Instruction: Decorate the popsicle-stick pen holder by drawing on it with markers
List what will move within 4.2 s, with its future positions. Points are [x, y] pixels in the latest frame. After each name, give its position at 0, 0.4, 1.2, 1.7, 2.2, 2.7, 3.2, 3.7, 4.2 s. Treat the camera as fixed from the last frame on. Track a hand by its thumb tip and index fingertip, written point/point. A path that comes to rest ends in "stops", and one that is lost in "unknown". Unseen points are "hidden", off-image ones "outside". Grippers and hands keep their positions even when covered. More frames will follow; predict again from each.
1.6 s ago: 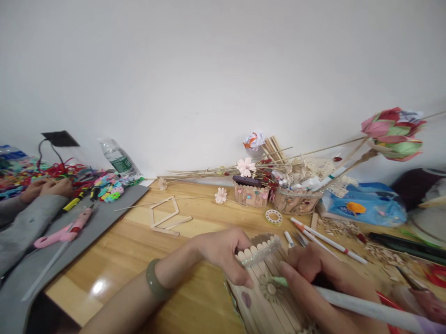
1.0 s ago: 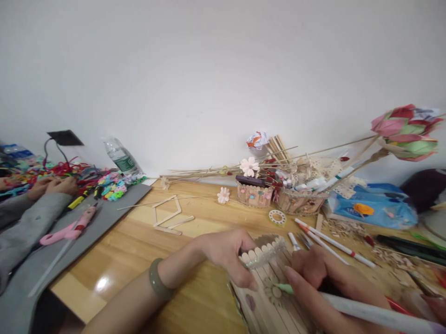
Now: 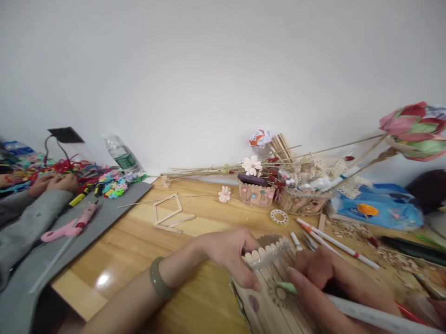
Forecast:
white marker with green tip: [366, 315] [376, 316] [385, 317] [391, 314] [389, 326] [390, 317] [394, 322] [393, 331] [402, 322]
left hand: [256, 316]/[251, 281] [256, 318]/[251, 281] [253, 316]/[247, 281] [255, 319]/[247, 281] [255, 321]/[247, 279] [256, 319]/[243, 276] [258, 319]/[245, 277] [258, 317]/[245, 278] [259, 310]/[248, 280]
right hand: [288, 264]/[324, 304] [288, 266]/[322, 305] [294, 263]/[327, 301] [299, 262]/[331, 301] [300, 265]/[334, 304] [303, 265]/[336, 304] [304, 267]/[338, 305] [308, 270]/[341, 308] [325, 257]/[359, 302]

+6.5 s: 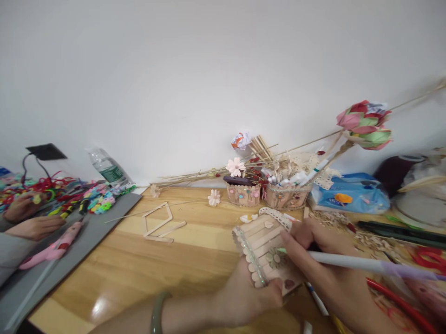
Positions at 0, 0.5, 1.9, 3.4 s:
white marker with green tip: [354, 263] [357, 262] [354, 261] [356, 276]
left hand: [294, 280]/[294, 246] [291, 281]/[291, 243] [292, 284]/[288, 235] unknown

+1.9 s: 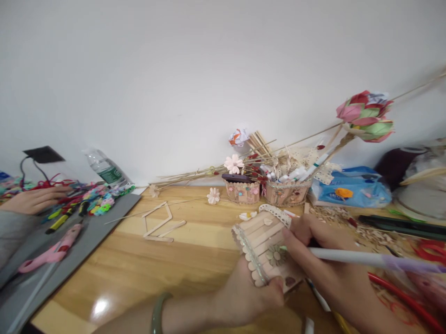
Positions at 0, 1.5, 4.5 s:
popsicle-stick pen holder: [268, 249] hidden [250, 250]
white marker with green tip: [355, 257] [358, 273] [357, 278]

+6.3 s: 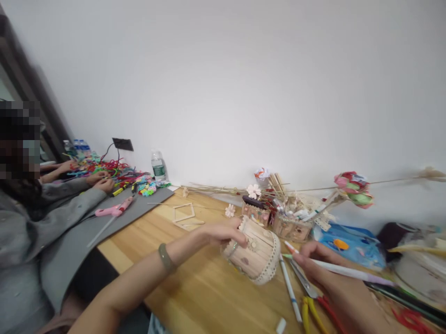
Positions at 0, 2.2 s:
popsicle-stick pen holder: [253, 250] [264, 285]
white marker with green tip: [336, 269] [317, 307]
left hand: [243, 249]/[256, 241] [265, 268]/[267, 268]
right hand: [290, 249]/[303, 265] [284, 273]/[304, 302]

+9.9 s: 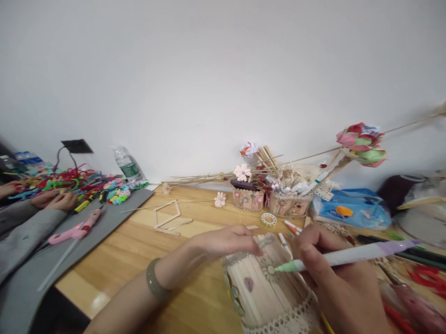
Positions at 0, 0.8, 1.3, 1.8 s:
popsicle-stick pen holder: [268, 287] [252, 296] stops
left hand: [263, 253]/[251, 257] [266, 253]/[244, 268] stops

